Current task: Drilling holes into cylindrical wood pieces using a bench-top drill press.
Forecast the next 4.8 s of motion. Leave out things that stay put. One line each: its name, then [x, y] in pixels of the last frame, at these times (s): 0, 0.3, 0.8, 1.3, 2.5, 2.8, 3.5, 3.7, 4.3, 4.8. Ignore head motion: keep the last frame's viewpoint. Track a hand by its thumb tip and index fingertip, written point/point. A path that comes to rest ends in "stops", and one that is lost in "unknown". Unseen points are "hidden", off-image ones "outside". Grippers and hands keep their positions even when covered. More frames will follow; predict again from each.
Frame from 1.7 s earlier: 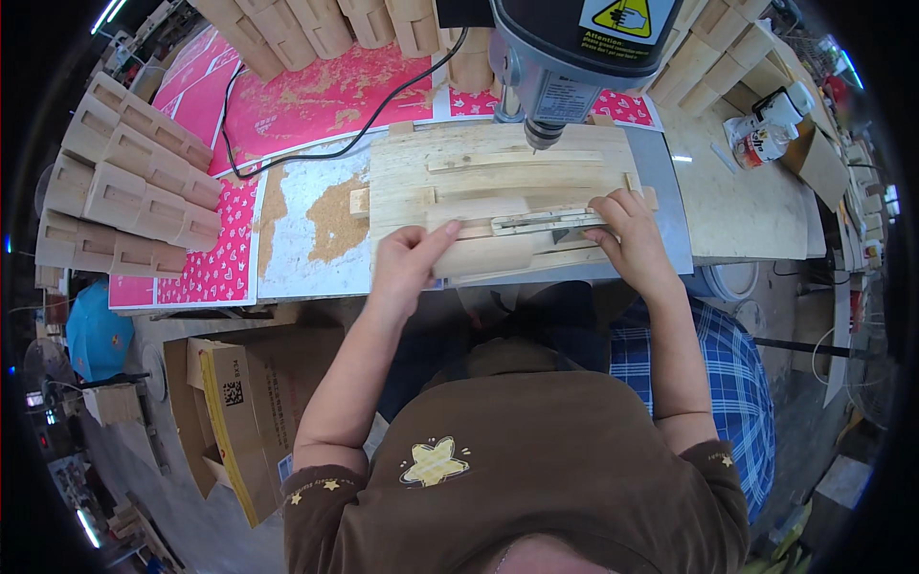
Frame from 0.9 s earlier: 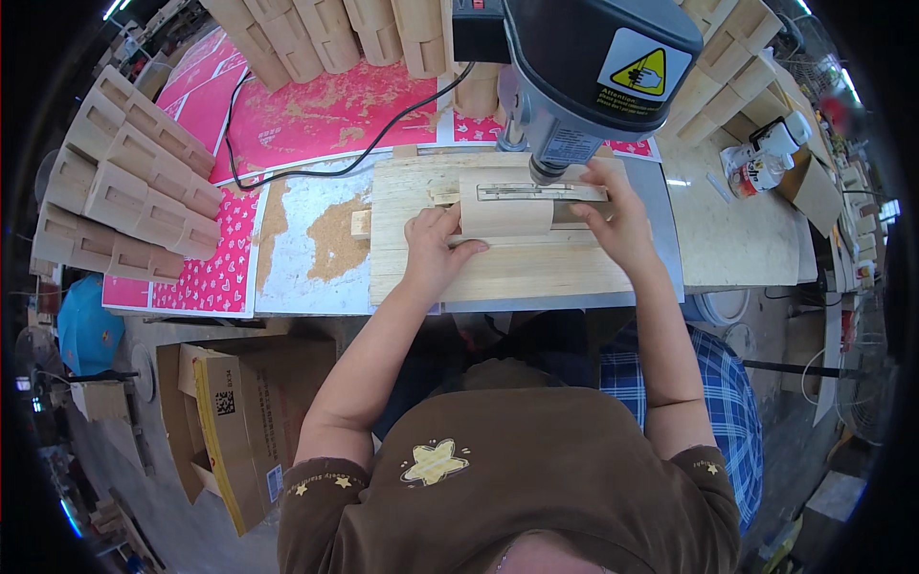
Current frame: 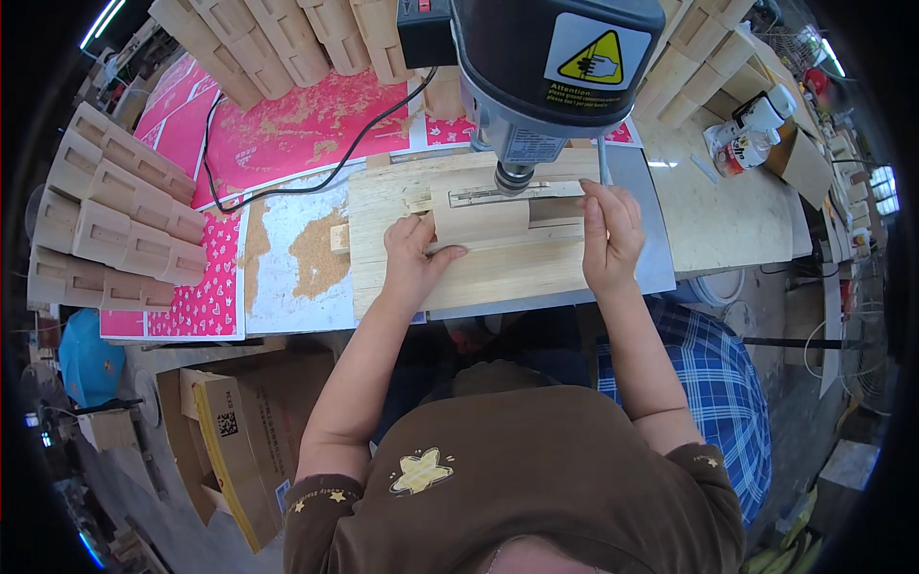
slotted wooden cylinder: [480, 207] [481, 209] [515, 203] [516, 205] [396, 258] [464, 255] [485, 204] stops
wooden sliding jig with guide arm: [549, 210] [550, 212] [581, 207] [581, 204] [523, 245] [540, 252] [545, 206] stops
drill press feed lever with red knob: [606, 187] [649, 164] [668, 130] [617, 188] hidden hidden hidden hidden [638, 163] [644, 168]
left hand: [460, 255]/[448, 213] [463, 255]/[451, 213] [490, 250]/[476, 208] [487, 249]/[471, 210] [357, 248]/[367, 266] [432, 244]/[430, 267] [464, 255]/[441, 208] [464, 255]/[446, 209] [460, 257]/[445, 213] [462, 256]/[447, 216]
right hand: [590, 200]/[585, 190] [642, 160]/[638, 162] [661, 102]/[651, 118] [610, 193]/[602, 184] [567, 239]/[573, 214] [565, 250]/[569, 225] [555, 207]/[556, 171] [635, 115]/[653, 78] [639, 168]/[633, 159] [640, 165]/[634, 169]

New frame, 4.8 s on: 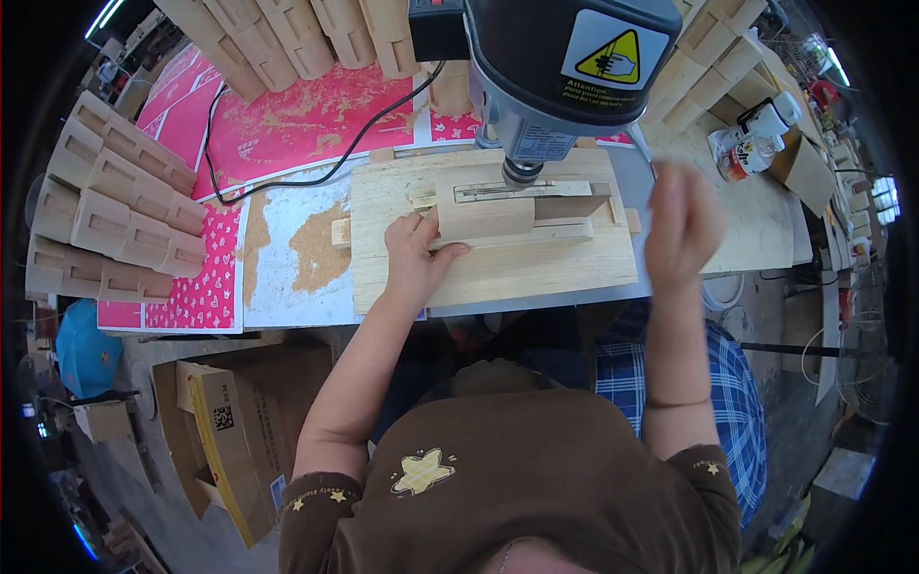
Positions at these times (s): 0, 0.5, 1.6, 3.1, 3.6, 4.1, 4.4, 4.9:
slotted wooden cylinder: [485, 204] [521, 200] [518, 199] [148, 234] [61, 204] stops
wooden sliding jig with guide arm: [553, 207] [586, 205] [584, 203] [521, 243] [523, 239] [527, 238] [523, 237] [533, 233]
drill press feed lever with red knob: [653, 166] [683, 101] [653, 76] hidden hidden hidden hidden hidden
left hand: [464, 251]/[450, 211] [496, 245]/[481, 204] [494, 241]/[483, 208] [150, 242]/[124, 242] [62, 185]/[51, 195] [149, 210]/[104, 253] [152, 214]/[117, 246] [210, 227]/[178, 264]
right hand: [650, 164]/[643, 167] [682, 67]/[667, 79] [631, 77]/[623, 59] [572, 243]/[577, 213] [575, 244]/[580, 213] [575, 245]/[583, 214] [576, 244]/[583, 213] [583, 244]/[592, 215]

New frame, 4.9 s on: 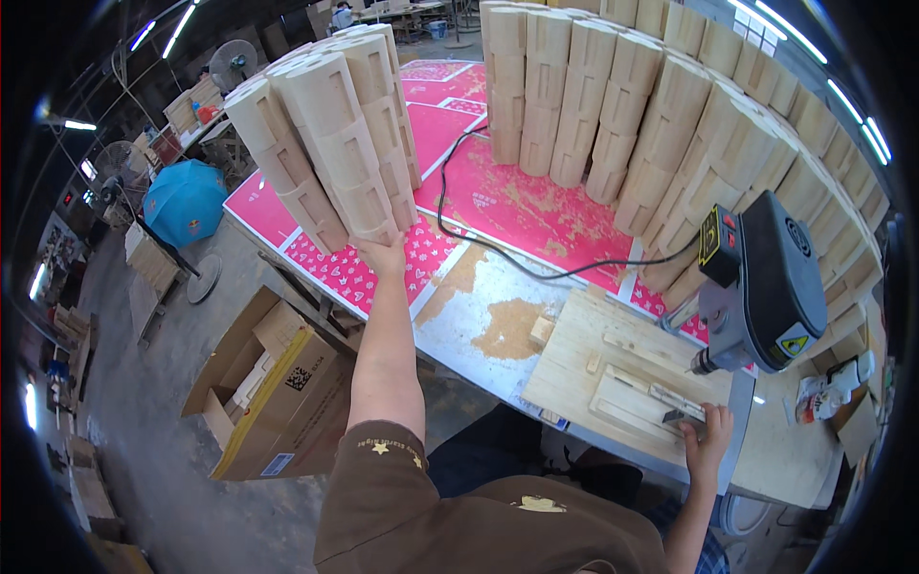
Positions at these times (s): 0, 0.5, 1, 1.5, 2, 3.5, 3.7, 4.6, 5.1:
slotted wooden cylinder: [744, 138] [744, 138] [744, 138] [743, 133] [641, 252] [648, 369] [645, 369] [645, 370] [667, 380]
wooden sliding jig with guide arm: [658, 405] [654, 404] [651, 408] [651, 411] [647, 415] [683, 390] [682, 392] [681, 394] [703, 401]
drill press feed lever with red knob: hidden hidden [811, 300] [811, 300] [811, 300] hidden hidden [734, 392] [804, 310]
left hand: [402, 233]/[350, 236] [390, 236]/[360, 232] [621, 192]/[601, 161] [741, 163]/[701, 103] [612, 289]/[595, 196] [606, 398]/[612, 356] [604, 393]/[612, 363] [603, 395]/[613, 359] [625, 402]/[636, 367]
right hand: [686, 427]/[703, 409] [682, 426]/[700, 409] [675, 427]/[694, 410] [672, 428]/[691, 411] [671, 430]/[689, 413] [682, 393]/[696, 369] [715, 380]/[734, 356] [725, 402]/[727, 392] [810, 259]/[804, 266]

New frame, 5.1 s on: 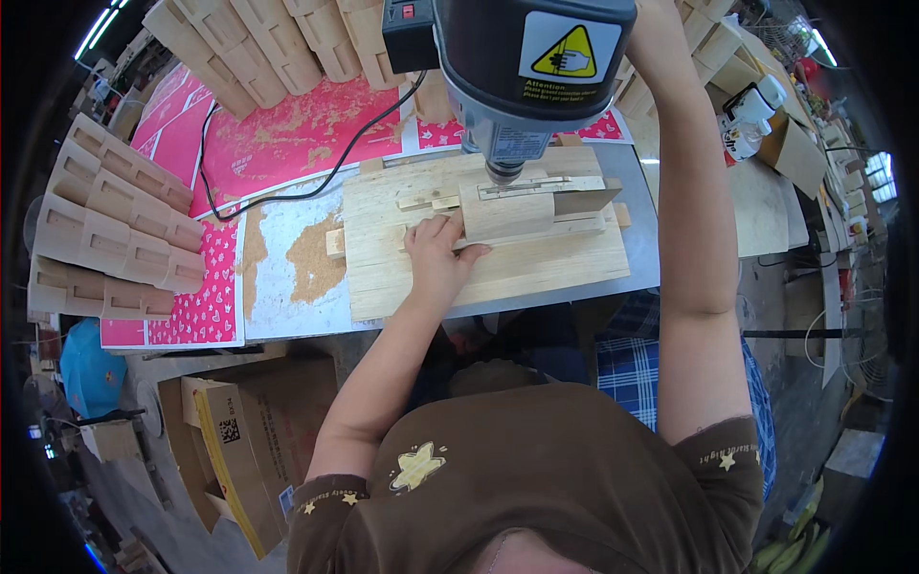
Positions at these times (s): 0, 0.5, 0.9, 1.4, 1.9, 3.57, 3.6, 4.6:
slotted wooden cylinder: [507, 205] [506, 205] [499, 204] [492, 209] [390, 272] [470, 209] [469, 209] [504, 204]
wooden sliding jig with guide arm: [573, 202] [566, 204] [565, 202] [556, 208] [515, 256] [537, 207] [538, 208] [570, 202]
drill press feed lever with red knob: [638, 43] [598, 178] [660, 79] [632, 8] hidden [641, 142] [632, 152] [637, 116]
left hand: [482, 252]/[467, 211] [482, 253]/[465, 212] [480, 253]/[461, 216] [469, 251]/[455, 221] [359, 266]/[358, 283] [451, 260]/[434, 219] [451, 260]/[434, 219] [480, 252]/[465, 213]
right hand: outside [590, 195]/[580, 192] [625, 59]/[628, 60] [563, 205]/[571, 186] [572, 242]/[576, 220] [631, 120]/[631, 110] [626, 142]/[624, 132] [640, 89]/[632, 104]

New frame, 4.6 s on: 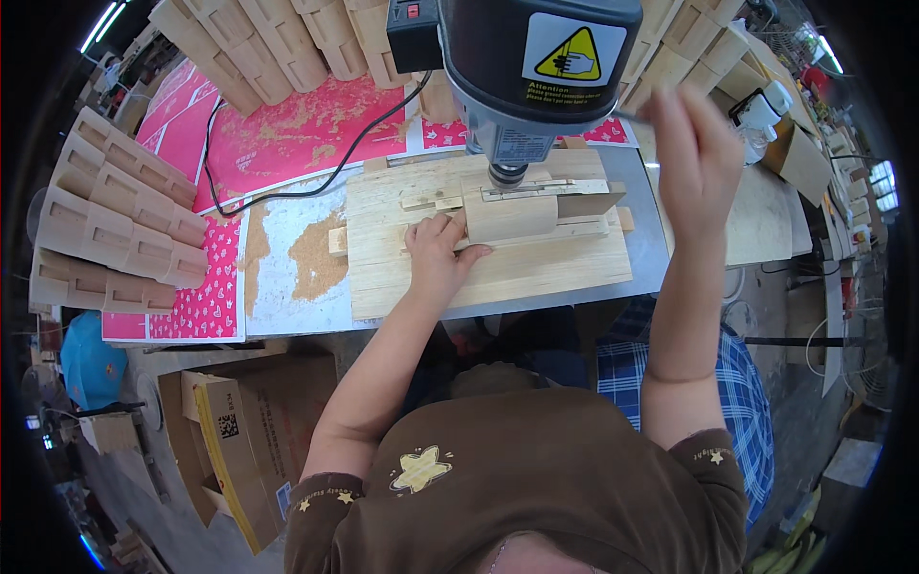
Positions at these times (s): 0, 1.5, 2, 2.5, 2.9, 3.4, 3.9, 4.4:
slotted wooden cylinder: [510, 205] [380, 266] [496, 248] [479, 208] [483, 206] [477, 210] [502, 206] [509, 206]
wooden sliding jig with guide arm: [576, 205] [519, 250] [560, 241] [544, 206] [552, 208] [547, 208] [569, 206] [575, 206]
drill press feed lever with red knob: [646, 121] hidden hidden hidden [656, 44] [604, 178] [650, 49] [616, 172]
left hand: [485, 253]/[470, 214] [360, 256]/[354, 267] [474, 268]/[460, 257] [463, 256]/[440, 211] [466, 255]/[446, 214] [460, 259]/[439, 218] [477, 255]/[458, 216] [486, 253]/[466, 215]
right hand: [650, 94]/[641, 109] [563, 241]/[575, 214] [558, 249]/[564, 220] [544, 209]/[547, 162] outside [596, 198]/[593, 182] outside/[625, 12] [616, 192]/[604, 189]

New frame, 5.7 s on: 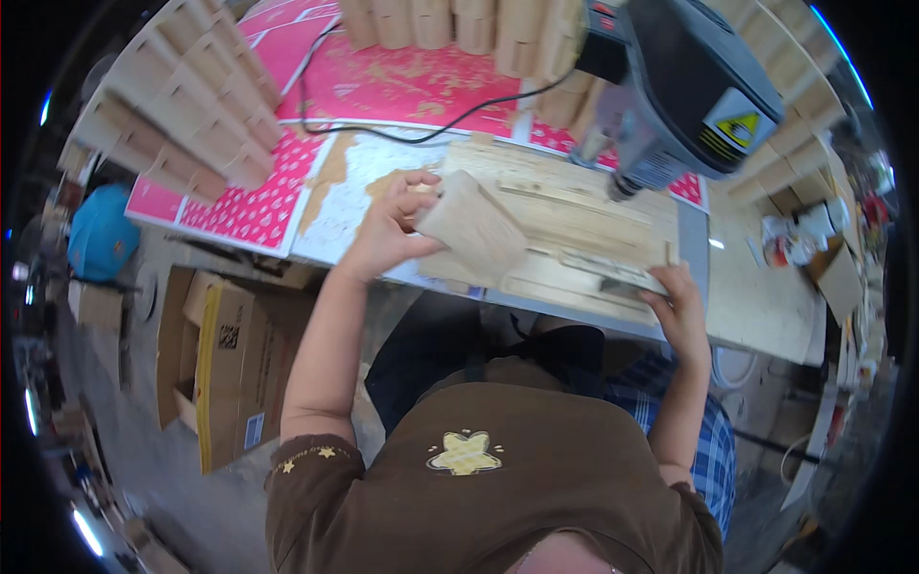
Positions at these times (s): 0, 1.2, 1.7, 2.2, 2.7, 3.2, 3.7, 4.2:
slotted wooden cylinder: [472, 227] [272, 140] stops
slotted wooden cylinder: hidden outside outside outside [514, 196] [520, 256] [579, 250] [565, 214]
wooden sliding jig with guide arm: [596, 281] [577, 280] [586, 276] [581, 276] [586, 270] [595, 277] [629, 268] [621, 233]
left hand: [448, 245]/[446, 205] [274, 136]/[269, 129] [549, 16]/outside [572, 5]/outside [491, 228]/[504, 146] [495, 282]/[517, 223] [543, 288]/[530, 218] [530, 252]/[524, 206]
right hand: [645, 294]/[651, 273] [634, 301]/[638, 278] [638, 299]/[646, 278] [631, 299]/[640, 277] [639, 292]/[647, 268] [635, 288]/[641, 264] [639, 272]/[644, 247] [640, 228]/[651, 201]

